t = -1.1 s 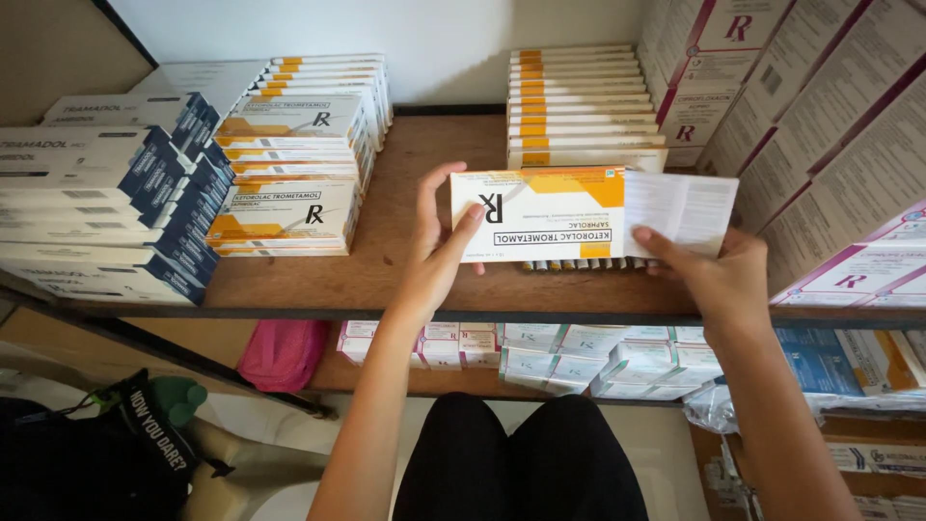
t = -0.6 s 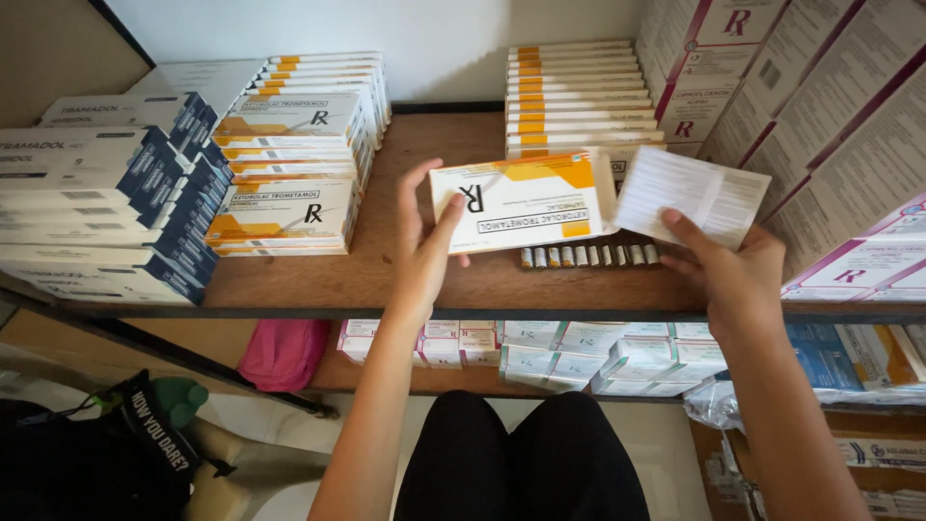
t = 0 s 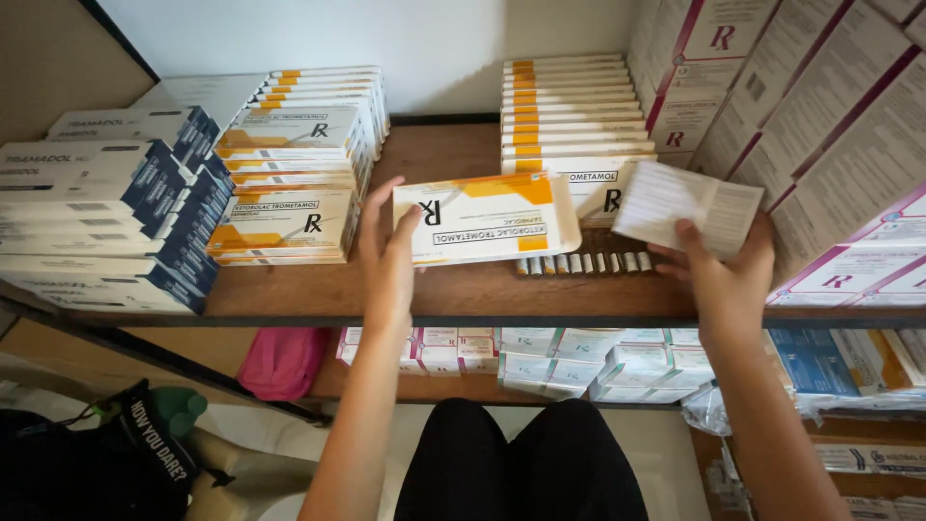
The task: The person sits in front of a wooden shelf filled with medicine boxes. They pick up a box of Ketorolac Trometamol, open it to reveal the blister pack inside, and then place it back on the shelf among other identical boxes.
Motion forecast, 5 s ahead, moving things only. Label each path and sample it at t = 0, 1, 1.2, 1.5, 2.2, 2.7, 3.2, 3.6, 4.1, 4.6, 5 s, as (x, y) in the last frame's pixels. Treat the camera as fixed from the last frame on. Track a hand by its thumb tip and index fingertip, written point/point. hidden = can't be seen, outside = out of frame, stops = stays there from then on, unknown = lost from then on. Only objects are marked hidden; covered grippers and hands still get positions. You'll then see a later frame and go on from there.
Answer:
white and orange Ketorolac box: (482, 219) (550, 251) (563, 248) (557, 243) (465, 241) (450, 239) (437, 236) (477, 264) (555, 266) (574, 280) (574, 280)
folded white paper leaflet: (687, 211) (618, 236) (601, 241) (578, 238) (479, 236) (461, 234) (434, 235) (478, 262) (559, 262) (581, 273) (581, 273)
clear blister tray of ampoules: (586, 256) (586, 256) (586, 256) (586, 256) (586, 256) (597, 254) (605, 239) stops
left hand: (417, 210)/(404, 182) (498, 227)/(478, 201) (539, 239)/(492, 201) (537, 238)/(489, 203) (432, 239)/(392, 205) (412, 238)/(375, 207) (381, 235)/(361, 208) (435, 252)/(409, 220) (511, 247)/(466, 214) (484, 213)/(482, 204) (534, 229)/(526, 195)
right hand: (684, 223)/(727, 201) (620, 248)/(679, 212) (593, 256)/(657, 227) (627, 235)/(669, 217) (626, 291)/(636, 220) (628, 291)/(637, 234) (649, 276)/(654, 224) (652, 275)/(656, 223) (649, 274)/(653, 218) (648, 278)/(656, 212) (646, 277)/(660, 201)

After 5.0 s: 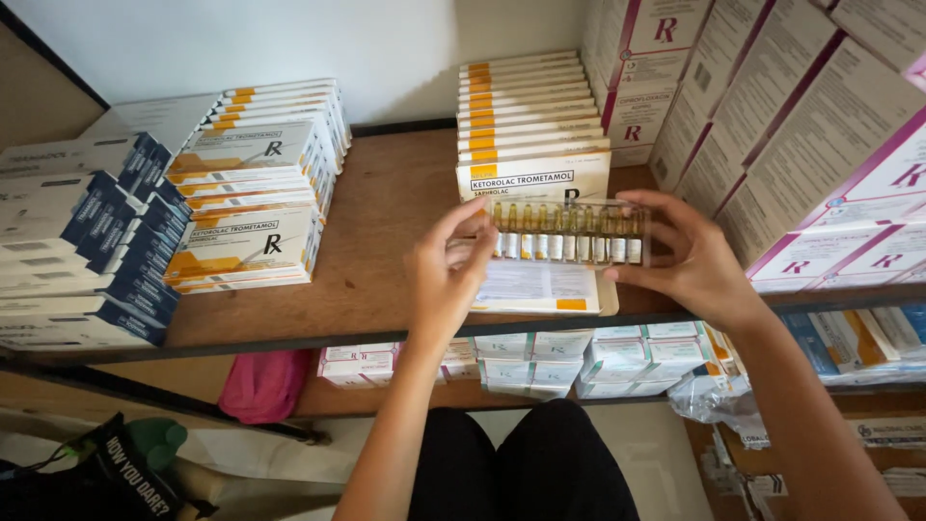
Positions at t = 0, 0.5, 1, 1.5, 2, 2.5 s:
left hand: (496, 234)/(487, 200) (498, 245)/(488, 191) (507, 255)/(489, 196) (515, 259)/(487, 195) stops

